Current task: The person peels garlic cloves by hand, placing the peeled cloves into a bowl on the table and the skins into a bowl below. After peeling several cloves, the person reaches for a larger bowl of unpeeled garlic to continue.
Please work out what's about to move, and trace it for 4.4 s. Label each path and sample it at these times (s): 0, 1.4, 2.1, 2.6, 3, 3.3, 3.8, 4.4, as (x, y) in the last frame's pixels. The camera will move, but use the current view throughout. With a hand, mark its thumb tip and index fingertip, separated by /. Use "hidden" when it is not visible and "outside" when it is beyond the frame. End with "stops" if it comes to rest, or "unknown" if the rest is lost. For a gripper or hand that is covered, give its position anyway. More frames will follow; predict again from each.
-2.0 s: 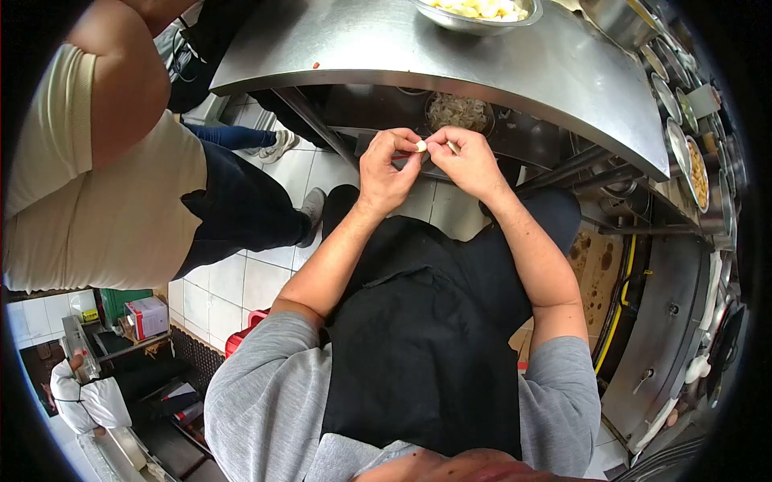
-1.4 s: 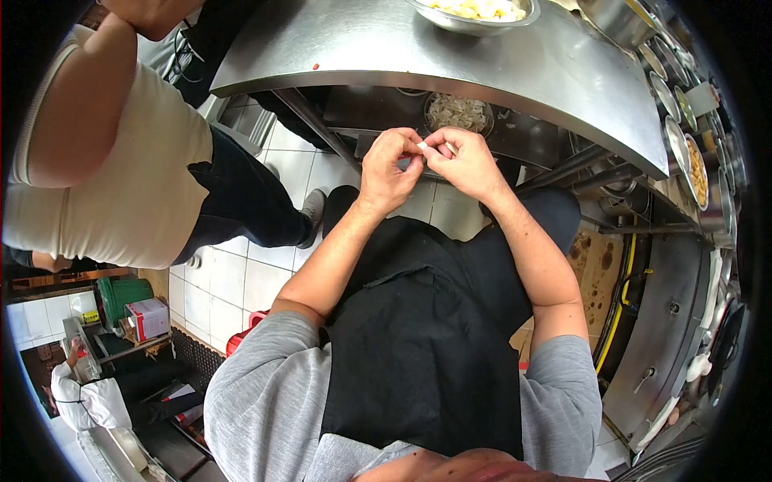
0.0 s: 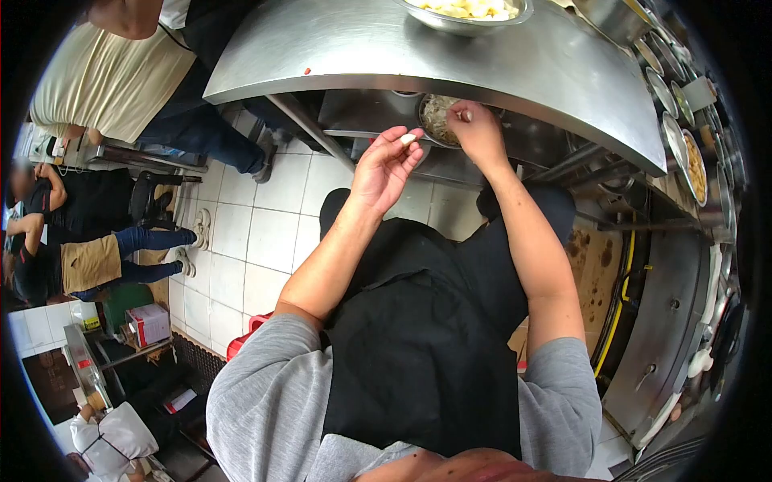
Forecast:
left hand: (399, 141)/(403, 132) (419, 150)/(416, 134) stops
right hand: (450, 112)/(454, 109) (424, 143)/(420, 140) (427, 143)/(425, 139) (428, 143)/(425, 142) (430, 142)/(427, 142) (434, 137)/(433, 137) stops

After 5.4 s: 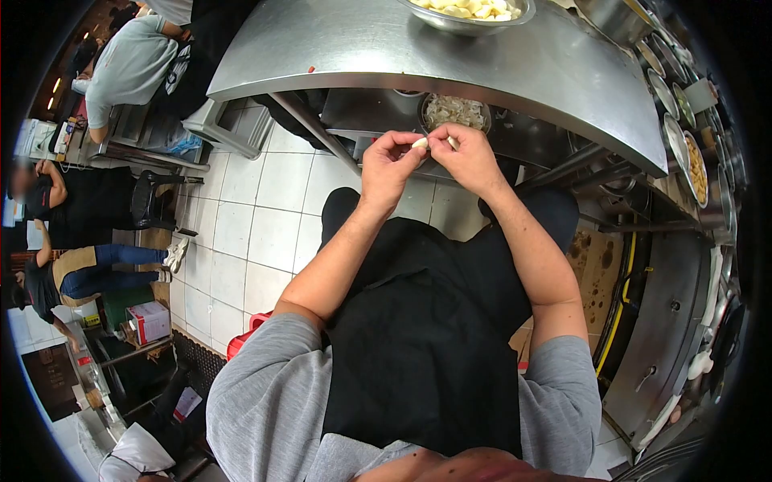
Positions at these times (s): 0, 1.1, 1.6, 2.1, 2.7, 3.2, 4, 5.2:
garlic clove: (420, 143) (416, 137) (426, 124) hidden hidden hidden hidden hidden
garlic clove: (452, 142) (454, 140) (461, 140) (447, 135) (430, 129) (413, 140) (412, 244) (410, 270)
left hand: (424, 148)/(421, 140) (413, 141)/(412, 130) (421, 130)/(431, 108) (431, 127)/(436, 119) (426, 135)/(423, 123) (406, 139)/(409, 132) (409, 244)/(412, 240) (406, 271)/(412, 268)
right hand: (431, 143)/(430, 141) (431, 137)/(429, 138) (440, 142)/(444, 140) (466, 122)/(454, 114) (438, 129)/(427, 110) (429, 152)/(426, 138) (419, 245)/(418, 245) (415, 271)/(415, 269)

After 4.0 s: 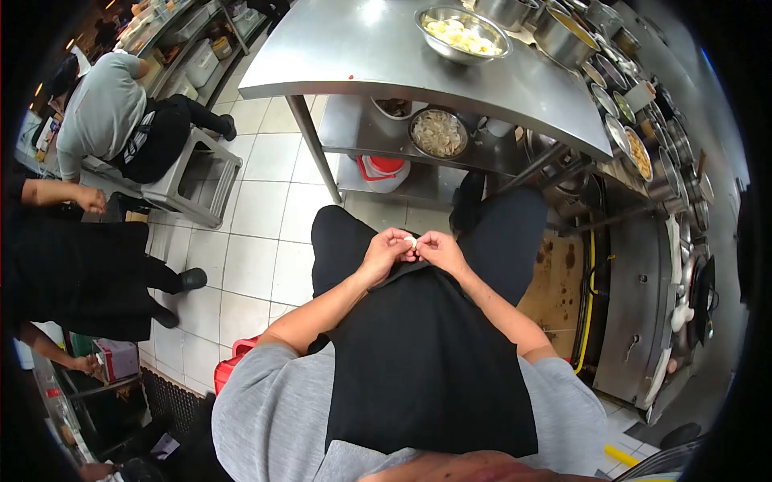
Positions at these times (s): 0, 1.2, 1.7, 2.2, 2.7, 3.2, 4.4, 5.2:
garlic clove: (410, 242) (407, 268) (416, 243) (419, 216) (410, 191) (427, 200) (446, 210) (451, 208)
left hand: (410, 240)/(410, 238) (405, 268)/(410, 266) (410, 241)/(417, 235) (411, 212)/(418, 209) (405, 191)/(406, 185) (423, 206)/(420, 197) (440, 220)/(444, 212) (446, 204)/(448, 197)
right hand: (416, 244)/(413, 244) (411, 270)/(411, 269) (423, 242)/(422, 245) (445, 191)/(446, 194) (435, 189)/(437, 185) (441, 198)/(434, 201) (450, 209)/(448, 213) (456, 210)/(456, 213)

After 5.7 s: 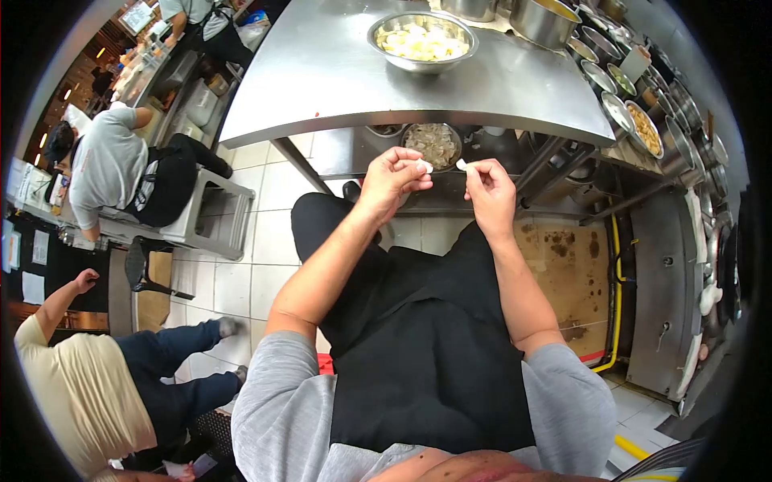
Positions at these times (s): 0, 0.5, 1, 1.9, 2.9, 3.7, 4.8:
garlic clove: (425, 166) (411, 144) (432, 147) (431, 155) (451, 153) (452, 148) (458, 147)
left hand: (421, 165)/(419, 156) (409, 143)/(412, 137) (429, 146)/(428, 145) (428, 153)/(430, 152) (447, 152)/(449, 148) (446, 147)/(447, 144) (454, 148)/(457, 141)
right hand: (466, 171)/(465, 172) (444, 142)/(444, 139) (440, 142)/(435, 144) (439, 153)/(435, 154) (454, 156)/(453, 154) (459, 153)/(457, 153) (458, 155)/(462, 148)

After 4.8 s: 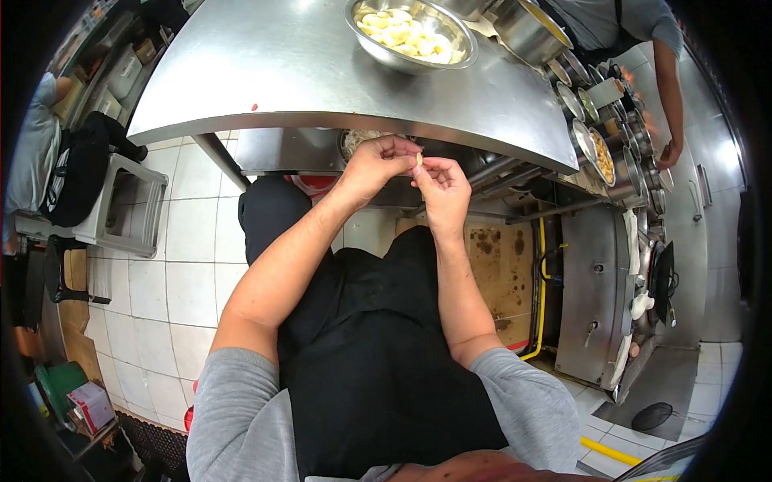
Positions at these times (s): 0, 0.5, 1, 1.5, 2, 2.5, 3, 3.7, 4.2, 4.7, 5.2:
left hand: (415, 160)/(417, 151) (415, 172)/(421, 163) (416, 174)/(421, 166) unknown

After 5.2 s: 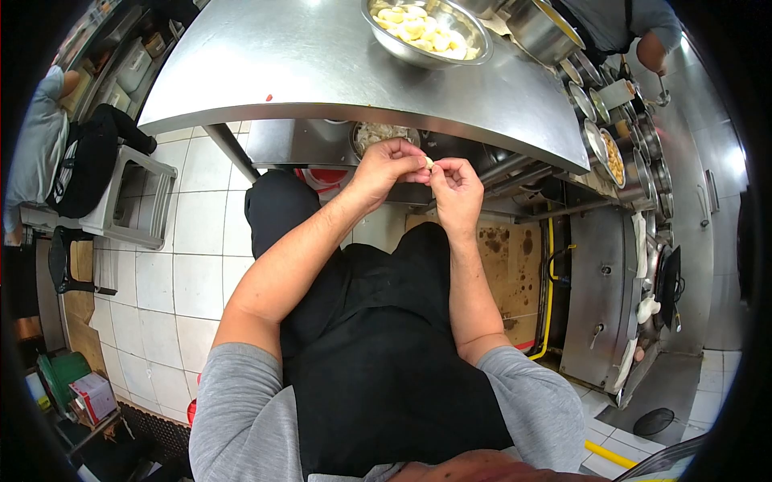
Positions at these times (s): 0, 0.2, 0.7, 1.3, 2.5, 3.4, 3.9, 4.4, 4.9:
left hand: (422, 159)/(421, 157) (418, 154)/(418, 153) (425, 157)/(425, 153) (430, 168)/(434, 159) (427, 180)/(429, 169) (426, 174)/(426, 167) stops

